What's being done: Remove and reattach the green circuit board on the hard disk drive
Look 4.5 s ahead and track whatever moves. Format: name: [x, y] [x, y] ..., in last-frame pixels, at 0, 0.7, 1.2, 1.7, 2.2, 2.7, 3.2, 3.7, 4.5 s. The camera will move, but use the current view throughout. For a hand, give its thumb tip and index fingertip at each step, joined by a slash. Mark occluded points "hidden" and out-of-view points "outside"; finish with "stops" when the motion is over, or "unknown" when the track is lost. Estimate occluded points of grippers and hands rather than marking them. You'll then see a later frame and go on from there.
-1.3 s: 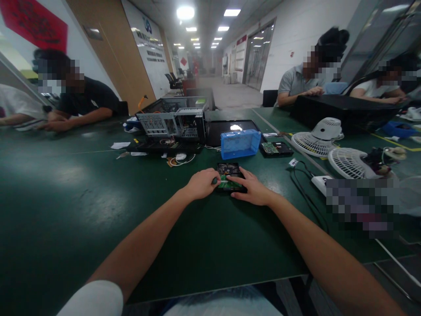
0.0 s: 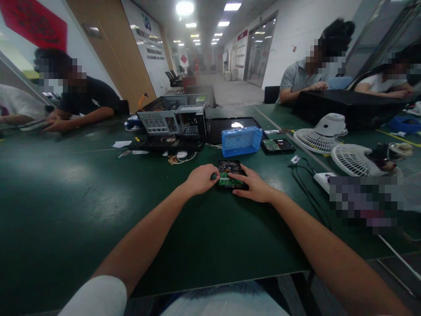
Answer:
small dark-handled screwdriver: [214, 176] [210, 159] [206, 156] [208, 158] stops
left hand: [217, 178]/[218, 178] [216, 163]/[215, 158] [214, 161]/[212, 148] [215, 164]/[215, 151] [216, 164]/[216, 151] [219, 164]/[221, 153] [220, 161]/[220, 152] [216, 159]/[219, 154] [216, 159]/[221, 152]
right hand: [235, 193]/[229, 174] [234, 193]/[230, 173] [236, 192]/[230, 178] [236, 190]/[229, 178] [236, 190]/[230, 178] [236, 191]/[230, 178] [236, 189]/[232, 179] [238, 180]/[232, 179] [240, 178]/[233, 175]

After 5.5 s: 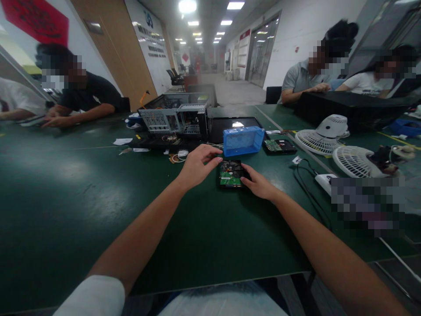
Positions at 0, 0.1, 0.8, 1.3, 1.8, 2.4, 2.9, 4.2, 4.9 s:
small dark-handled screwdriver: [210, 159] [211, 159] [211, 158] [211, 160] [213, 159] [214, 159] [215, 162] [219, 164] [219, 163]
left hand: [221, 159]/[223, 152] [221, 159]/[224, 153] [216, 157]/[224, 150] [222, 160]/[222, 151] [224, 160]/[224, 154] [223, 160]/[224, 156] [222, 161]/[223, 163] [226, 162]/[228, 157] [220, 156]/[224, 155]

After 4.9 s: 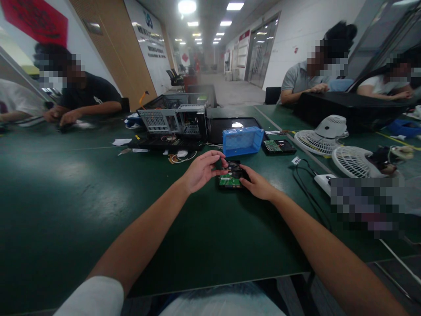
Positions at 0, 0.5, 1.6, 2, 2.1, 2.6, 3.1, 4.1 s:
left hand: [219, 157]/[223, 156] [217, 158]/[222, 156] [216, 156]/[221, 158] [219, 156]/[223, 154] [221, 157]/[224, 155] [222, 159]/[226, 156] [221, 159]/[222, 156] [227, 165]/[223, 154]

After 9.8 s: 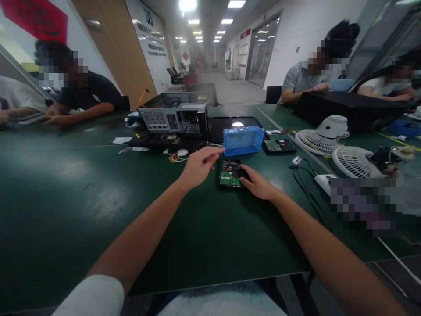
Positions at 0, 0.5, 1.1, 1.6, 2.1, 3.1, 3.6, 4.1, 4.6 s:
small dark-handled screwdriver: [212, 158] [215, 157] [215, 159] [215, 160] [214, 160] [213, 159] [216, 163] stops
left hand: [220, 157]/[226, 150] [221, 160]/[225, 150] [219, 159]/[229, 152] [223, 160]/[229, 152] [224, 161]/[228, 155] [221, 156]/[220, 154] [216, 156]/[223, 159] stops

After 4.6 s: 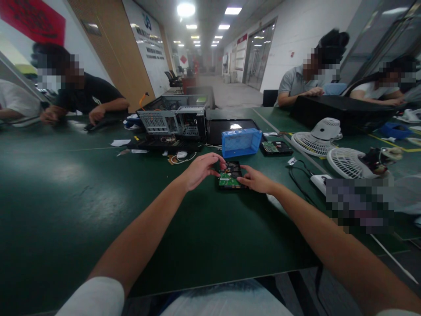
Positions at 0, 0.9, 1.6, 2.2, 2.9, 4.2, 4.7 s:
small dark-handled screwdriver: [216, 166] [217, 165] [216, 160] stops
left hand: [219, 158]/[224, 161] [219, 157]/[224, 161] [224, 161]/[225, 161] [224, 164]/[223, 159] [219, 159]/[218, 151] [221, 159]/[219, 153] [223, 161]/[224, 156]

